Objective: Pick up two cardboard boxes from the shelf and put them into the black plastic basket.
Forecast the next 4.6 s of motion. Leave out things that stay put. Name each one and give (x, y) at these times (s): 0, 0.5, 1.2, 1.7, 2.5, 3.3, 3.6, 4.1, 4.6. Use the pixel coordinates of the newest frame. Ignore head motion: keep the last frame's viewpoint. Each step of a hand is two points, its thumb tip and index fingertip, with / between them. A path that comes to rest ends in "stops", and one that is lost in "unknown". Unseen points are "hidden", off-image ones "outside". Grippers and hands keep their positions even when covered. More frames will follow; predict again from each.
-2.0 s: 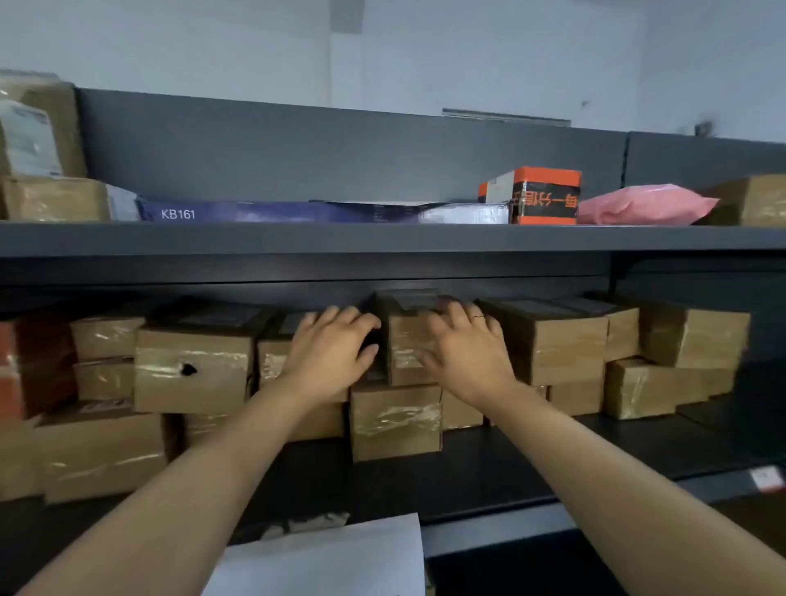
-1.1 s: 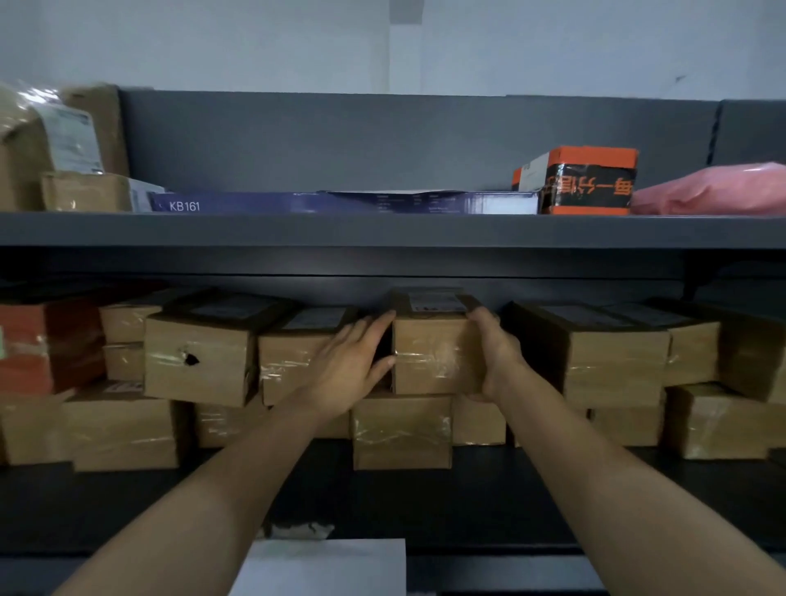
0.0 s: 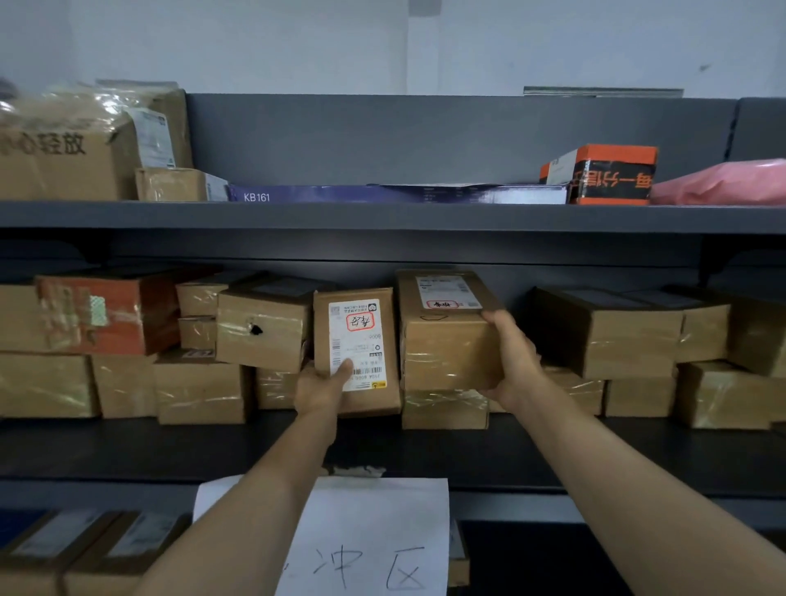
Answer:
small brown cardboard box with white label: (357, 350) (360, 361) (442, 396) outside hidden hidden hidden hidden hidden
taped brown cardboard box with label and scribble: (450, 332) (464, 337) (633, 415) hidden hidden hidden hidden hidden hidden
left hand: (351, 361)/(331, 366) (342, 374)/(321, 356) (399, 434)/(386, 388) outside unknown
right hand: (481, 314)/(496, 325) (500, 331)/(499, 326) (768, 476)/(716, 448) unknown

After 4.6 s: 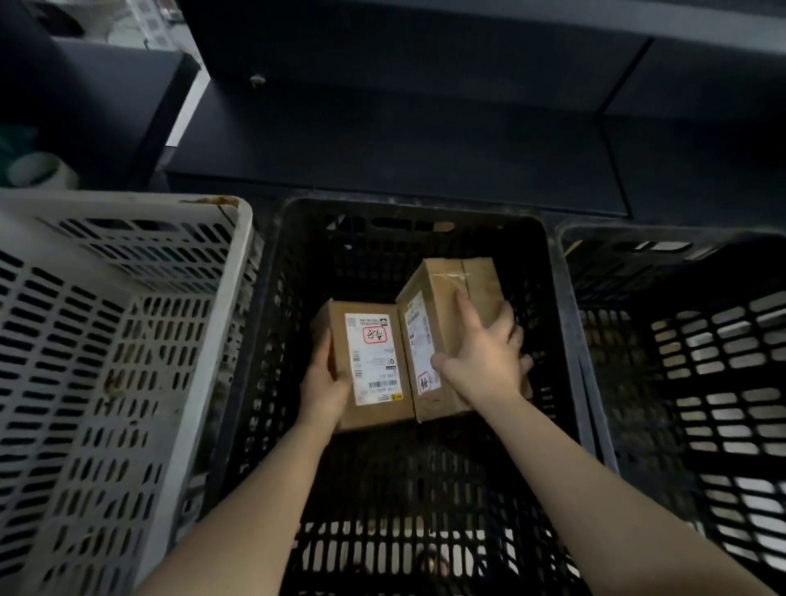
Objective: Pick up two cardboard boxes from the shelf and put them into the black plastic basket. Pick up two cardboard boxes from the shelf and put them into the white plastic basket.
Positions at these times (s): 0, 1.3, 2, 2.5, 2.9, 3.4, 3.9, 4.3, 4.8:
small brown cardboard box with white label: (366, 365) (357, 363) (334, 355) hidden hidden hidden hidden hidden hidden
taped brown cardboard box with label and scribble: (452, 337) (446, 358) (436, 347) stops
left hand: (358, 368)/(329, 321) (376, 426)/(384, 358) (331, 424)/(342, 399) unknown
right hand: (433, 352)/(463, 286) (446, 435)/(440, 367) (420, 419)/(413, 391) unknown

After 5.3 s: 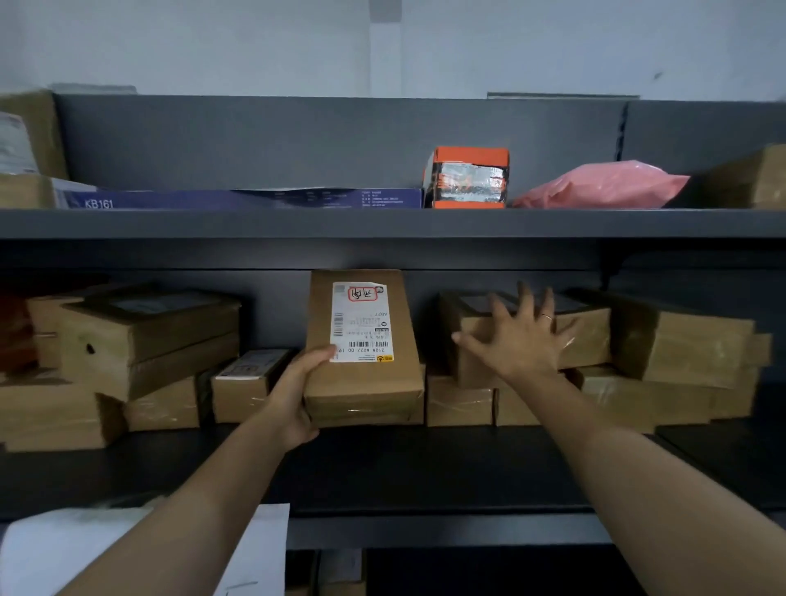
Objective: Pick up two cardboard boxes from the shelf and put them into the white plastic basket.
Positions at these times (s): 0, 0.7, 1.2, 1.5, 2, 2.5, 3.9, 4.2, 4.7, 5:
wide brown cardboard box with white label: (362, 347) (391, 349) (380, 350) (454, 407) outside outside outside outside outside outside
brown cardboard box marked 1-6: (491, 338) (478, 339) (485, 343) (605, 423) outside outside outside outside outside outside
left hand: (341, 353)/(342, 358) (373, 355)/(373, 366) (356, 371)/(360, 369) (416, 442)/(421, 430) outside outside outside outside outside outside
right hand: (456, 333)/(490, 288) (501, 351)/(540, 329) (528, 364)/(525, 359) (677, 484)/(665, 475) unknown

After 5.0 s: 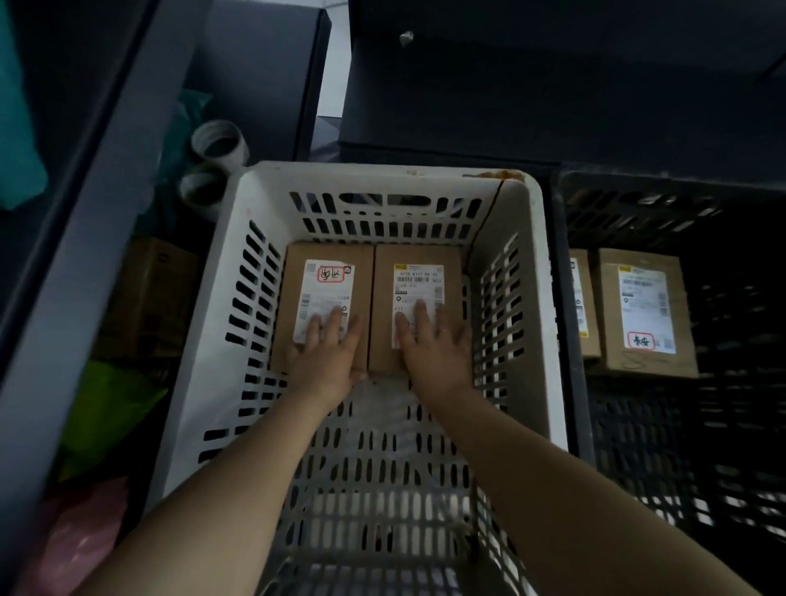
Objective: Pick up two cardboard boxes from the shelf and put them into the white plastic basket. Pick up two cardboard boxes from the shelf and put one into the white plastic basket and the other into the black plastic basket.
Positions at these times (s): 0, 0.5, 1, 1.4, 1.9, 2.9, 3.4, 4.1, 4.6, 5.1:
wide brown cardboard box with white label: (324, 307) (333, 341) stops
brown cardboard box marked 1-6: (418, 307) (421, 334) stops
left hand: (364, 366)/(357, 312) (305, 345)/(312, 309) unknown
right hand: (415, 359)/(404, 306) (409, 340)/(379, 291) unknown

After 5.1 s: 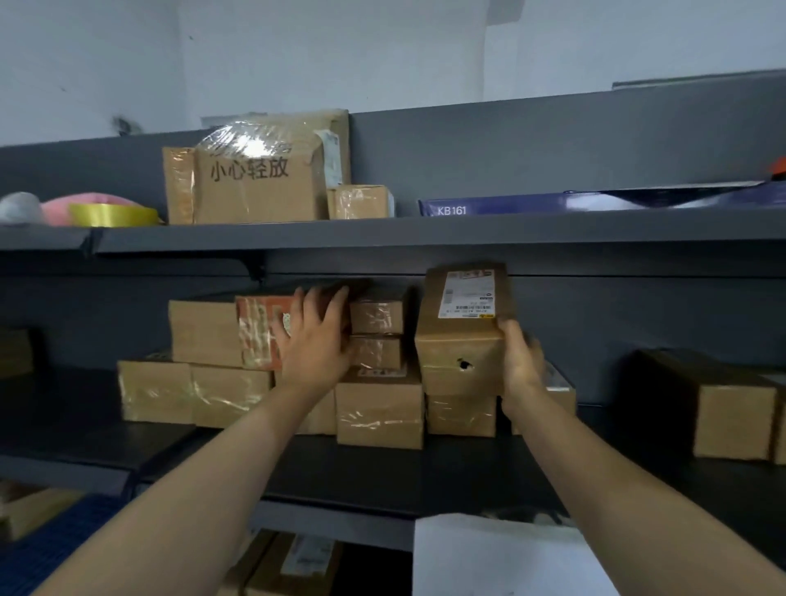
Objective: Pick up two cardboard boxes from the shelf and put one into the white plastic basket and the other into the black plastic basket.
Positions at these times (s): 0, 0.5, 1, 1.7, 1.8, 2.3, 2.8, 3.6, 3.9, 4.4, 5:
brown cardboard box with a hole: (465, 329) (460, 332) (460, 339) (442, 329) (432, 332) (375, 371) (358, 403) hidden hidden hidden hidden
orange and brown cardboard box marked 1-7: (278, 329) (297, 316) (313, 320) (301, 320) (303, 320) (285, 326) (272, 349) outside hidden hidden hidden
left hand: (355, 339)/(340, 282) (334, 318)/(325, 306) (311, 300)/(267, 286) (272, 311)/(247, 308) (273, 308)/(235, 306) (238, 331)/(264, 346) (187, 376)/(216, 374) outside unknown
right hand: (503, 315)/(507, 328) (501, 319)/(497, 334) (509, 324)/(507, 336) (490, 335)/(481, 332) (480, 343)/(470, 337) (430, 388)/(428, 384) (442, 430)/(425, 430) unknown

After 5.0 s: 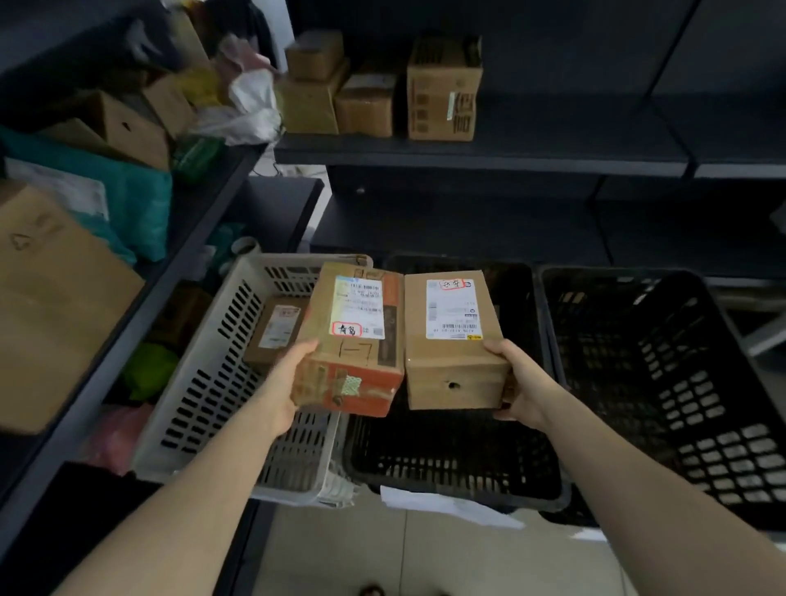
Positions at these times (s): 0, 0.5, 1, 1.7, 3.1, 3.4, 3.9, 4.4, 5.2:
brown cardboard box with a hole: (452, 339) (423, 412) (424, 414) (447, 414) (433, 408) (427, 414) (413, 404) (411, 410) (411, 410)
orange and brown cardboard box marked 1-7: (351, 338) (341, 332) (343, 333) (541, 316) (572, 344) (574, 344) (573, 344) (581, 338) hidden
left hand: (319, 342)/(327, 352) (305, 367)/(308, 359) (307, 367)/(315, 354) (508, 339)/(493, 320) (479, 413)/(484, 395) (460, 457)/(464, 419) (445, 424)/(449, 391) (482, 373)/(484, 355) unknown
right hand: (483, 346)/(484, 352) (434, 413)/(453, 409) (429, 409)/(434, 396) (567, 331)/(571, 319) (579, 401)/(562, 361) (572, 393)/(557, 359) (569, 389)/(560, 358) (589, 378)/(582, 353) outside

